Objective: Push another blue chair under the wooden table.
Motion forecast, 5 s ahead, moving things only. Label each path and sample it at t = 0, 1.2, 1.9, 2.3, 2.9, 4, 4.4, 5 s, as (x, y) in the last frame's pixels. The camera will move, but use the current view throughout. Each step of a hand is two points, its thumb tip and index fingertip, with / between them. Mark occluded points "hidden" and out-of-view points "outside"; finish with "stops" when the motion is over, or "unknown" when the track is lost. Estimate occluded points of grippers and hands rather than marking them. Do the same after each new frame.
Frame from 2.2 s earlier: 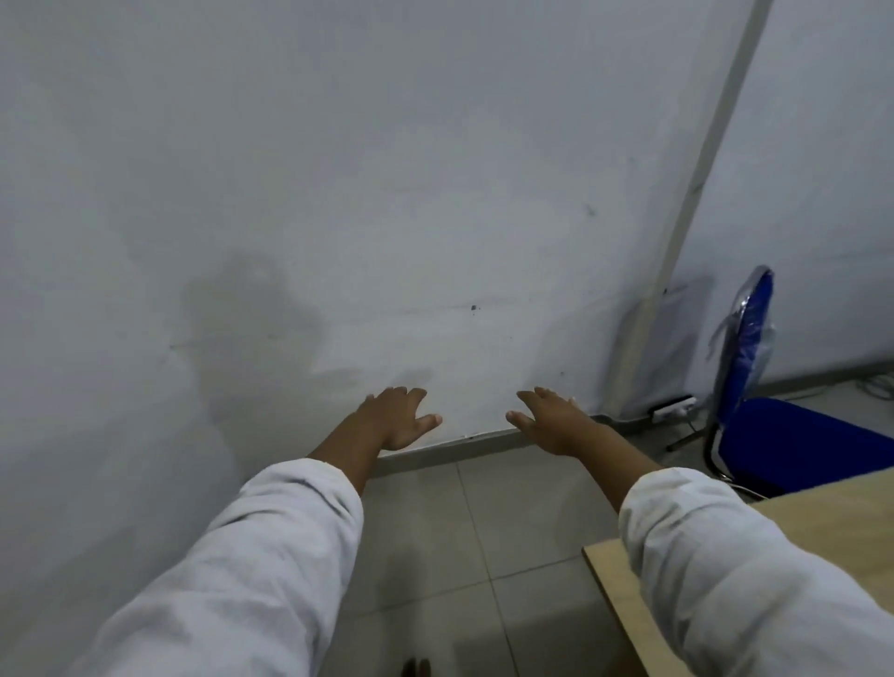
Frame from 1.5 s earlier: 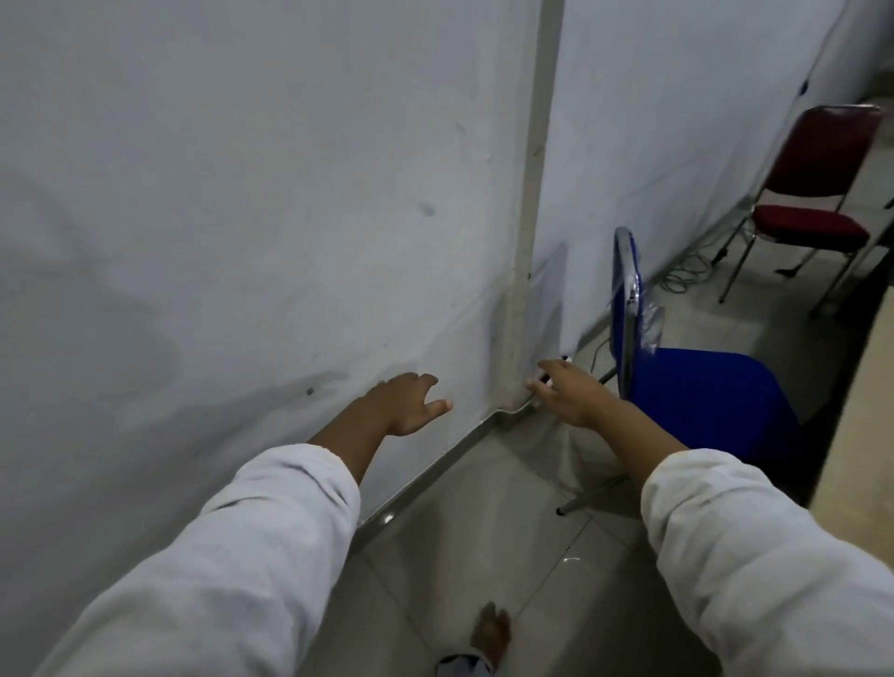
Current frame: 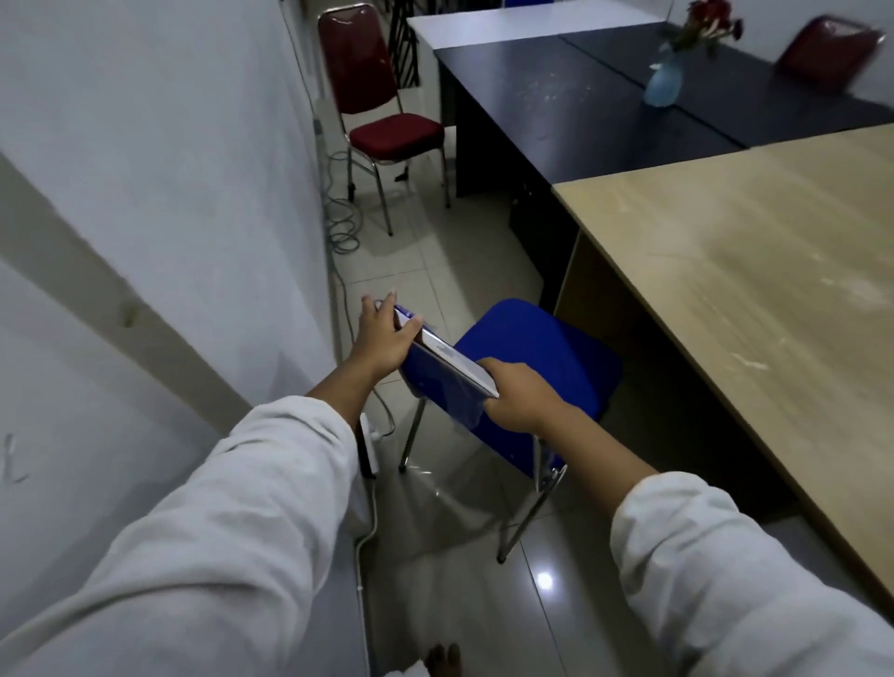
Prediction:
blue chair with chrome frame: (496, 377) (584, 444) (596, 423) (607, 403) (600, 385) (610, 365) (620, 353) (618, 359)
left hand: (419, 312)/(392, 288) (532, 398)/(513, 370) (541, 355)/(528, 344) (594, 329)/(575, 322) (555, 284)/(553, 279) (613, 247)/(599, 263) (633, 231)/(614, 243) (625, 232)/(612, 240)
right hand: (483, 401)/(472, 370) (646, 517)/(618, 466) (647, 458)/(657, 459) (683, 401)/(700, 413) (617, 352)/(627, 390) (680, 310)/(672, 344) (697, 292)/(688, 325) (680, 292)/(677, 319)

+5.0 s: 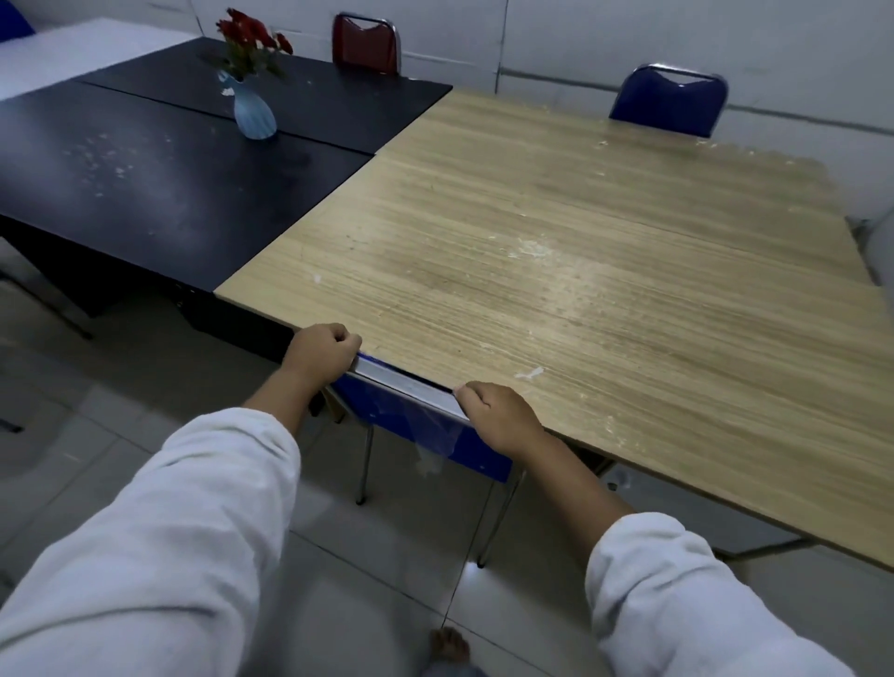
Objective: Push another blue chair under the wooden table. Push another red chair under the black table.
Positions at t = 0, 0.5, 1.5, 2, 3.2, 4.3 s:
blue chair with chrome frame: (422, 422) (399, 411) hidden hidden hidden hidden
left hand: (350, 338)/(344, 359) (311, 332)/(305, 338) outside outside outside outside
right hand: (457, 385)/(474, 415) (345, 337)/(366, 361) outside outside outside outside/(5, 324)

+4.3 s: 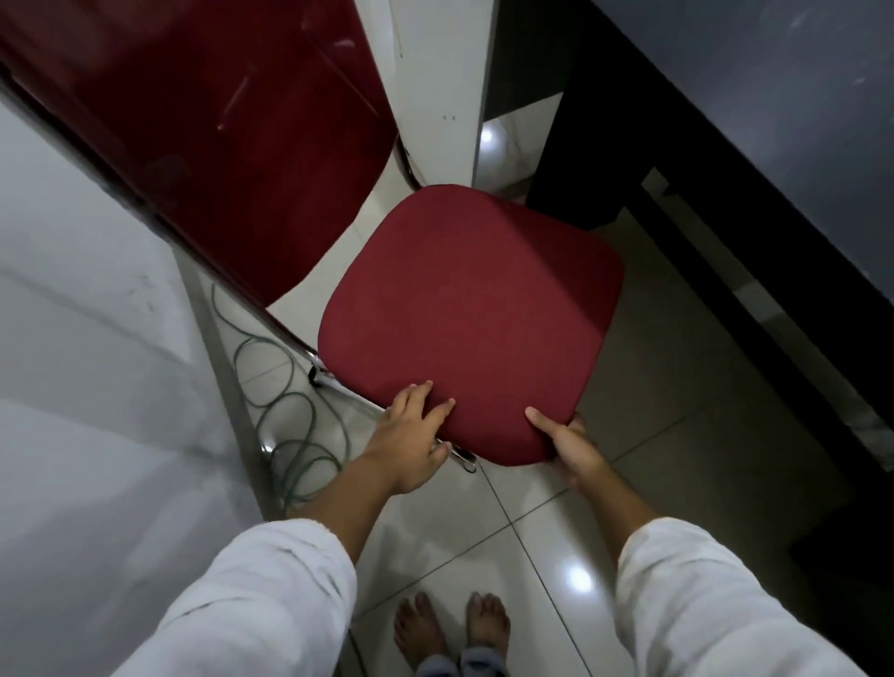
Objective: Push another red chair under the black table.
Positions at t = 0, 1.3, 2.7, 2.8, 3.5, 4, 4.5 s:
red chair with chrome frame: (412, 279) (412, 275) (485, 518) (466, 530) (565, 535) (826, 669) (821, 598)
left hand: (449, 437)/(448, 392) outside unknown
right hand: (523, 410)/(544, 403) (420, 329)/(466, 280) (245, 394)/(323, 344) (42, 360)/(241, 315) outside/(315, 370) outside outside

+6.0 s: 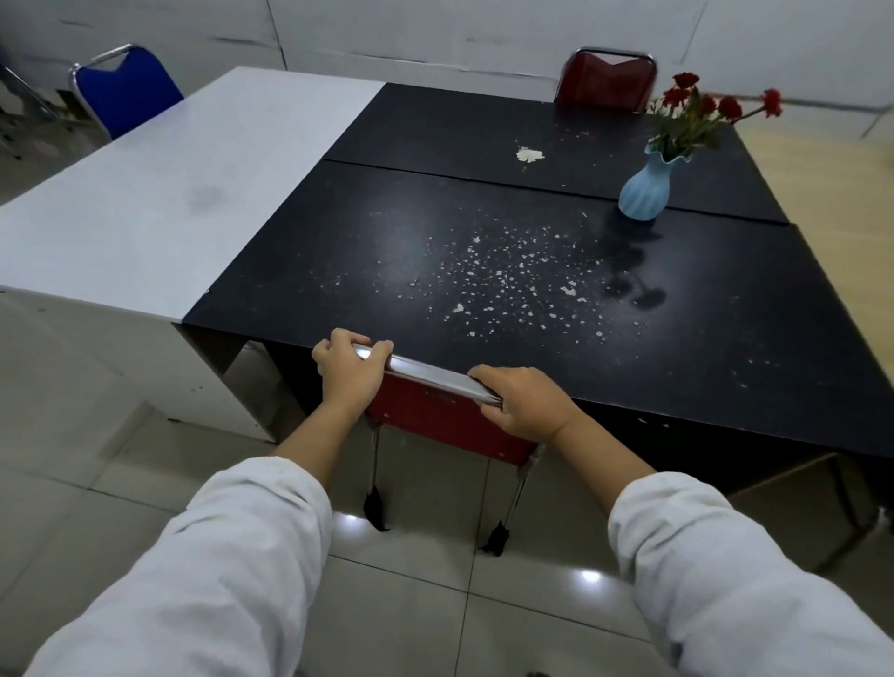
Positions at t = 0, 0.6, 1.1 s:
red chair with chrome frame: (440, 412) (451, 416) (481, 424)
left hand: (388, 343)/(368, 343) (409, 342)/(382, 350) (425, 347)/(386, 336)
right hand: (477, 397)/(467, 375) (483, 399)/(493, 380) (518, 381)/(530, 349)

